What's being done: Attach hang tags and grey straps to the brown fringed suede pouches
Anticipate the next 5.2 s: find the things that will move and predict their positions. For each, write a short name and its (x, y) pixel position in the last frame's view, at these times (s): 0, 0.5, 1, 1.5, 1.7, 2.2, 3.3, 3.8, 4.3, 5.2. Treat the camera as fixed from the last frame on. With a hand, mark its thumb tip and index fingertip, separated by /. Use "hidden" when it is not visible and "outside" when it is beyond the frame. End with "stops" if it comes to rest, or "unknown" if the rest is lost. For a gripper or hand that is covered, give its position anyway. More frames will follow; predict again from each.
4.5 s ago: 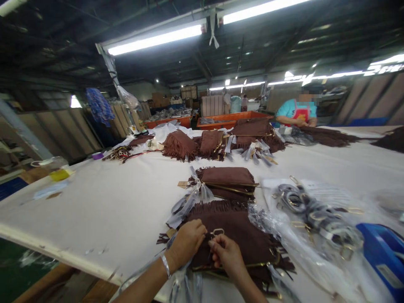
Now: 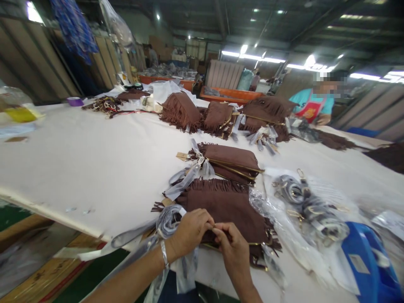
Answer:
coiled grey strap: (169, 221) (171, 220) (171, 220) (173, 219) (174, 217) (175, 214) (173, 229) (166, 287) (199, 269) (240, 245)
brown fringed suede pouch: (218, 210) (218, 210) (218, 207) (219, 207) (219, 206) (219, 205) (222, 214) (222, 214) (222, 214) (228, 206)
left hand: (213, 223)/(212, 228) (214, 227)/(213, 230) (215, 228)/(213, 231) (214, 232)/(215, 232) (215, 232)/(215, 231) (218, 227)/(216, 231) (176, 223)/(191, 218) (176, 262)/(170, 264) (227, 301)/outside (225, 226)/(226, 229)
right hand: (217, 229)/(215, 229) (216, 228)/(216, 231) (214, 228)/(218, 233) (216, 230)/(220, 233) (217, 230)/(221, 233) (216, 225)/(221, 230) (228, 223)/(226, 226) (236, 249)/(230, 251) unknown

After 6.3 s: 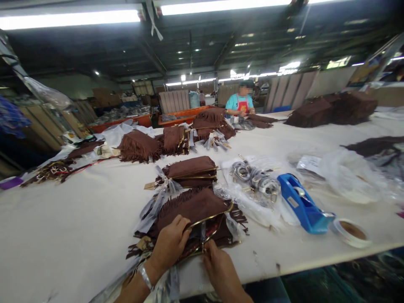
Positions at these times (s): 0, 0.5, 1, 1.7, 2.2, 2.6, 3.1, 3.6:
left hand: (189, 229)/(192, 226) (187, 229)/(192, 229) (192, 234)/(194, 230) (222, 219)/(232, 213) (224, 218)/(229, 217) (232, 220)/(232, 217) (234, 215)/(232, 217) (232, 204)/(229, 209)
right hand: (205, 257)/(205, 252) (185, 238)/(180, 238) (186, 230)/(178, 225) (234, 223)/(232, 219) (230, 224)/(227, 226) (233, 225)/(231, 229) (231, 220)/(229, 214) (216, 231)/(213, 232)

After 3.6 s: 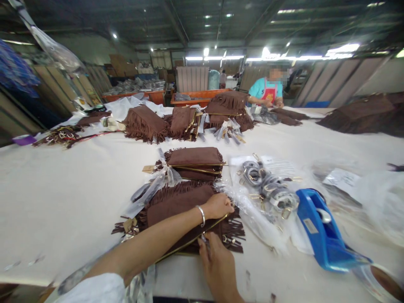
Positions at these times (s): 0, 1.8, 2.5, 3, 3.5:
brown fringed suede pouch: (180, 210) (175, 185) (192, 154) (196, 156) (196, 156)
brown fringed suede pouch: hidden (191, 219) (191, 219) (184, 217) (178, 220)
left hand: (233, 211)/(229, 214) (122, 212)/(130, 210) (171, 159)/(171, 163) (136, 229)/(144, 222) (121, 244)/(131, 239)
right hand: (207, 241)/(205, 240) (205, 156)/(209, 154) unknown

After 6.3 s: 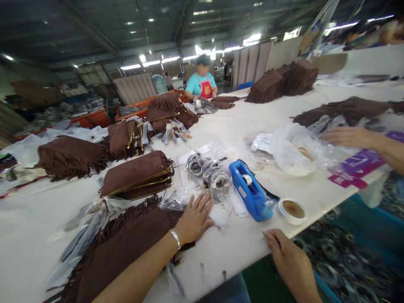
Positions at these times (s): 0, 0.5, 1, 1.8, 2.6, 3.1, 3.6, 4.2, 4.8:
left hand: (213, 223)/(215, 202) (213, 224)/(213, 203) (195, 282)/(208, 273) outside (113, 263)/(116, 265) (106, 287)/(104, 277) (95, 276)/(103, 264) (82, 292)/(96, 281) (82, 291)/(89, 288)
right hand: (272, 235)/(271, 237) (297, 253)/(295, 247) (206, 280)/(210, 271) outside (125, 268)/(126, 274) (129, 252)/(131, 255) (106, 281)/(103, 287) (105, 281)/(102, 289) (104, 285)/(101, 290)

